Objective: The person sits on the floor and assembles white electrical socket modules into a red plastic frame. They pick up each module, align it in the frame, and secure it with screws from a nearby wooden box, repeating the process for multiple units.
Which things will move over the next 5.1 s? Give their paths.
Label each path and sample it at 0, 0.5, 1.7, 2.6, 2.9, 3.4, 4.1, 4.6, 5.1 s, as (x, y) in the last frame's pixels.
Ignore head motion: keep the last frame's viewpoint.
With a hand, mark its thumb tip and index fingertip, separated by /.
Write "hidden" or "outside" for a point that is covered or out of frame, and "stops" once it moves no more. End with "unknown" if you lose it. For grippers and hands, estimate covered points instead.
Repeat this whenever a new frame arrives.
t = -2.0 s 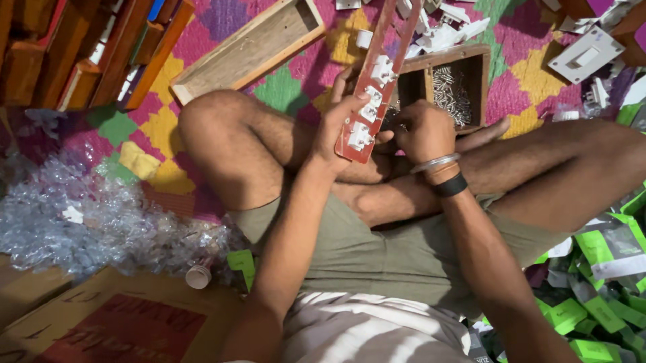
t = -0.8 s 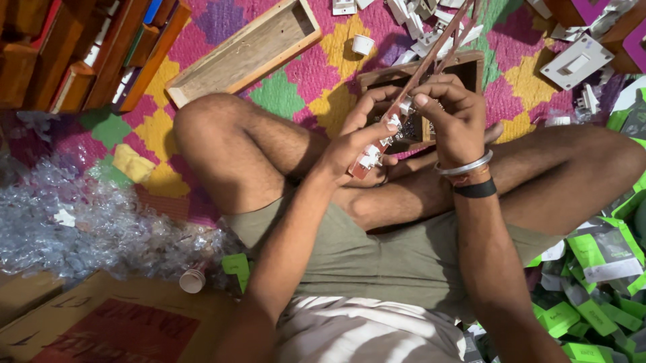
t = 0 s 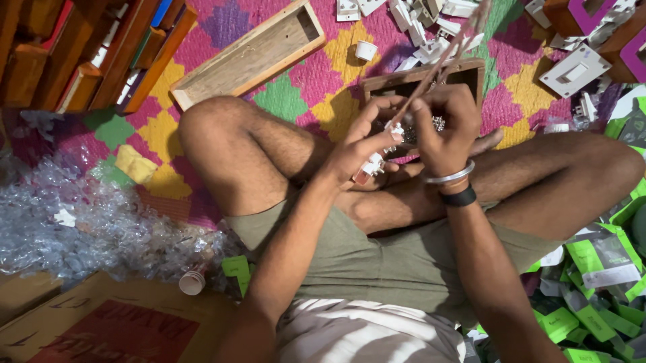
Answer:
red plastic switchboard frame: (416, 98) (423, 101) (378, 27) (378, 43) (389, 36) (400, 77) (375, 59) (374, 61) (373, 68)
white socket module: hidden hidden hidden hidden outside (431, 76) (383, 52) (383, 56) (385, 60)
left hand: (398, 137)/(402, 101) (397, 141)/(403, 106) (368, 68)/(333, 12) (372, 72)/(344, 14) (378, 73)/(348, 17) (381, 107)/(379, 42) (368, 93)/(343, 37) (366, 97)/(339, 42) (365, 102)/(343, 43)
right hand: (418, 101)/(426, 104) (427, 96)/(440, 99) (506, 9)/outside outside outside (451, 65)/(449, 46) (453, 97)/(456, 90) (443, 95)/(446, 87) (434, 82)/(442, 78)

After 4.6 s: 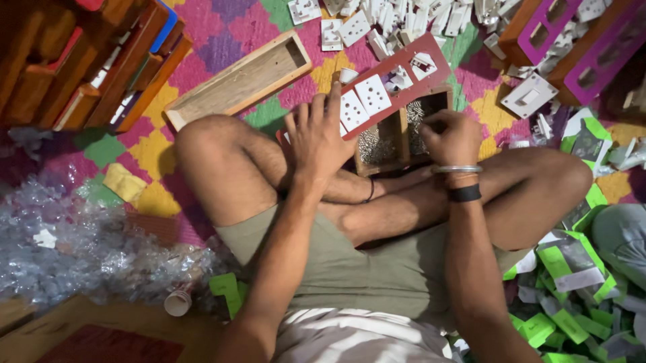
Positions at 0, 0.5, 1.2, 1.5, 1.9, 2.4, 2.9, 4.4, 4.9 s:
red plastic switchboard frame: (365, 99) (365, 105) (370, 105) (375, 119) (383, 120) (387, 123) (381, 117) (384, 103) (404, 102)
white socket module: (373, 95) (376, 98) (379, 99) (385, 112) (391, 115) (395, 119) (389, 113) (388, 98) (395, 105)
left hand: (357, 130)/(334, 82) (357, 134)/(338, 82) (363, 138)/(345, 89) (369, 145)/(348, 99) (376, 156)/(354, 107) (377, 155)/(361, 104) (368, 154)/(351, 104) (375, 139)/(352, 87) (378, 153)/(399, 113)
right hand: (426, 129)/(429, 122) (419, 118)/(426, 115) (397, 114)/(401, 113) (401, 124)/(406, 121) (410, 127)/(427, 123) (418, 121)/(424, 124) (438, 114)/(443, 117) (441, 86)/(458, 89) (449, 77)/(436, 93)

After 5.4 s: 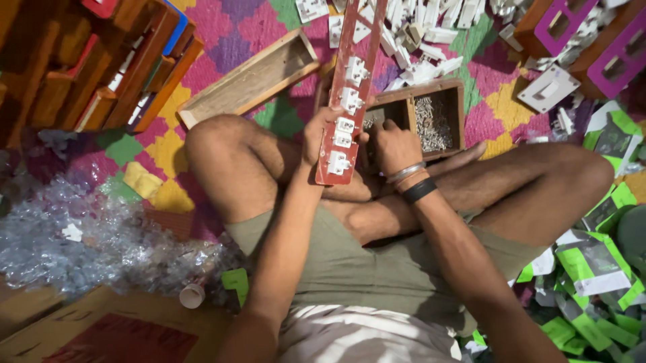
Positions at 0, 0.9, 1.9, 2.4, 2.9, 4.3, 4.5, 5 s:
red plastic switchboard frame: (351, 89) (380, 105) (377, 113) (368, 108) (358, 103) (385, 124) (383, 123) (387, 126)
white socket module: (355, 71) (388, 93) (384, 96) (374, 89) (364, 84) (392, 117) stops
left hand: (337, 110)/(354, 84) (363, 122)/(383, 111) (353, 123)/(383, 114) (346, 117)/(377, 111) (341, 116)/(372, 102) (374, 143)/(383, 102) stops
right hand: (377, 141)/(379, 135) (409, 98)/(407, 101) (393, 103)/(404, 106) (412, 103)/(396, 99) (387, 131)/(390, 129) (402, 111)/(405, 100) (399, 106)/(403, 101) (400, 99)/(406, 102)

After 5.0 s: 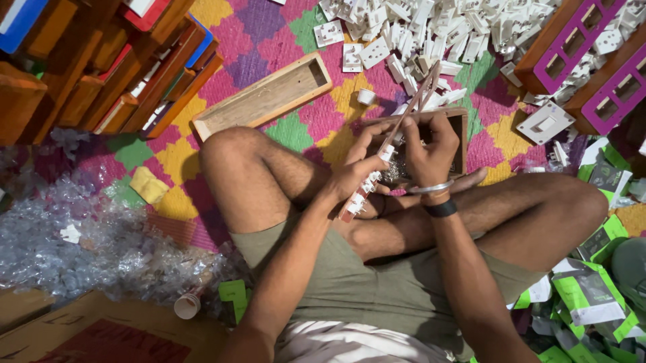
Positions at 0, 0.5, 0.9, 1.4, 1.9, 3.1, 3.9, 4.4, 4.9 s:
red plastic switchboard frame: (392, 144) (395, 146) (403, 143) (385, 109) (366, 106) (384, 125) stops
white socket module: (399, 136) (402, 138) (409, 139) (390, 101) (375, 101) (397, 120) (395, 125) stops
white switch module: hidden hidden hidden hidden hidden hidden hidden (440, 108) (427, 111)
left hand: (382, 162)/(389, 124) (386, 165)/(393, 126) (394, 171)/(405, 128) (382, 133)/(359, 78) (371, 126)/(347, 83) (379, 148)/(377, 91) (376, 149)/(371, 100) (371, 150)/(365, 95) (370, 152)/(368, 98)
right hand: (405, 119)/(410, 123) (413, 120)/(424, 119) (423, 119)/(431, 118) (448, 109)/(441, 107) (473, 48)/(489, 29) (427, 106)/(429, 89) (459, 57)/(472, 42) (449, 112)/(459, 109) (434, 118)/(439, 114)

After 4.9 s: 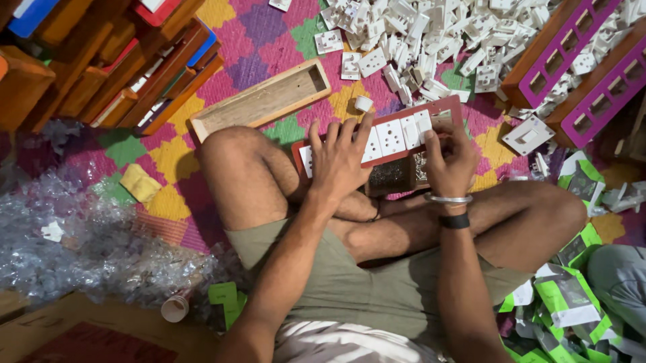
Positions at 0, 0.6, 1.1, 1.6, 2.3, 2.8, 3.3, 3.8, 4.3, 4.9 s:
red plastic switchboard frame: (378, 141) (377, 143) (372, 136) (368, 131) (377, 138) stops
white socket module: (391, 137) (389, 140) (384, 131) (377, 126) (388, 134) stops
white switch module: (410, 132) (408, 134) (402, 124) (393, 116) (405, 127) stops
white switch module: (424, 125) (422, 126) (415, 119) (405, 110) (418, 120) stops
left hand: (368, 163)/(368, 111) (367, 167)/(369, 113) (371, 158)/(360, 109) (367, 155)/(351, 104) (369, 159)/(365, 111) (376, 166)/(364, 114) (378, 166)/(365, 116) (376, 170)/(364, 117) (375, 168)/(369, 118) (374, 165)/(363, 115)
right hand: (430, 133)/(436, 128) (420, 127)/(430, 125) (457, 123)/(458, 124) (430, 158)/(429, 155) (427, 135)/(427, 130) (436, 131)/(435, 129) (433, 134)/(433, 130) (431, 128)/(428, 130) (424, 139)/(429, 133) (451, 135)/(437, 141)

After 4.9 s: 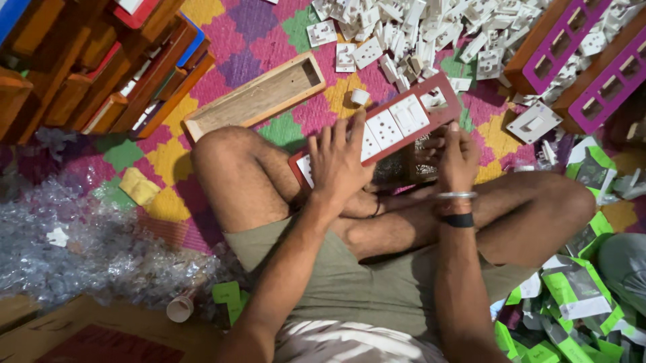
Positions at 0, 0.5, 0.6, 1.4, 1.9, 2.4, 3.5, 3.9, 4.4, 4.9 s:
left hand: (372, 158)/(358, 108) (372, 157)/(358, 105) (370, 159)/(358, 106) (370, 162)/(361, 108) (372, 161)/(361, 111) (374, 163)/(363, 112) (376, 166)/(364, 114) (376, 168)/(362, 116) (376, 170)/(363, 114) (386, 165)/(390, 107)
right hand: (451, 124)/(436, 131) (439, 150)/(436, 143) (439, 145)/(440, 142) (414, 132)/(420, 130) (423, 126)/(415, 134) (417, 128)/(413, 129) (420, 129)/(412, 138) (420, 131)/(413, 139) (413, 132)/(409, 139) (416, 135)/(412, 140)

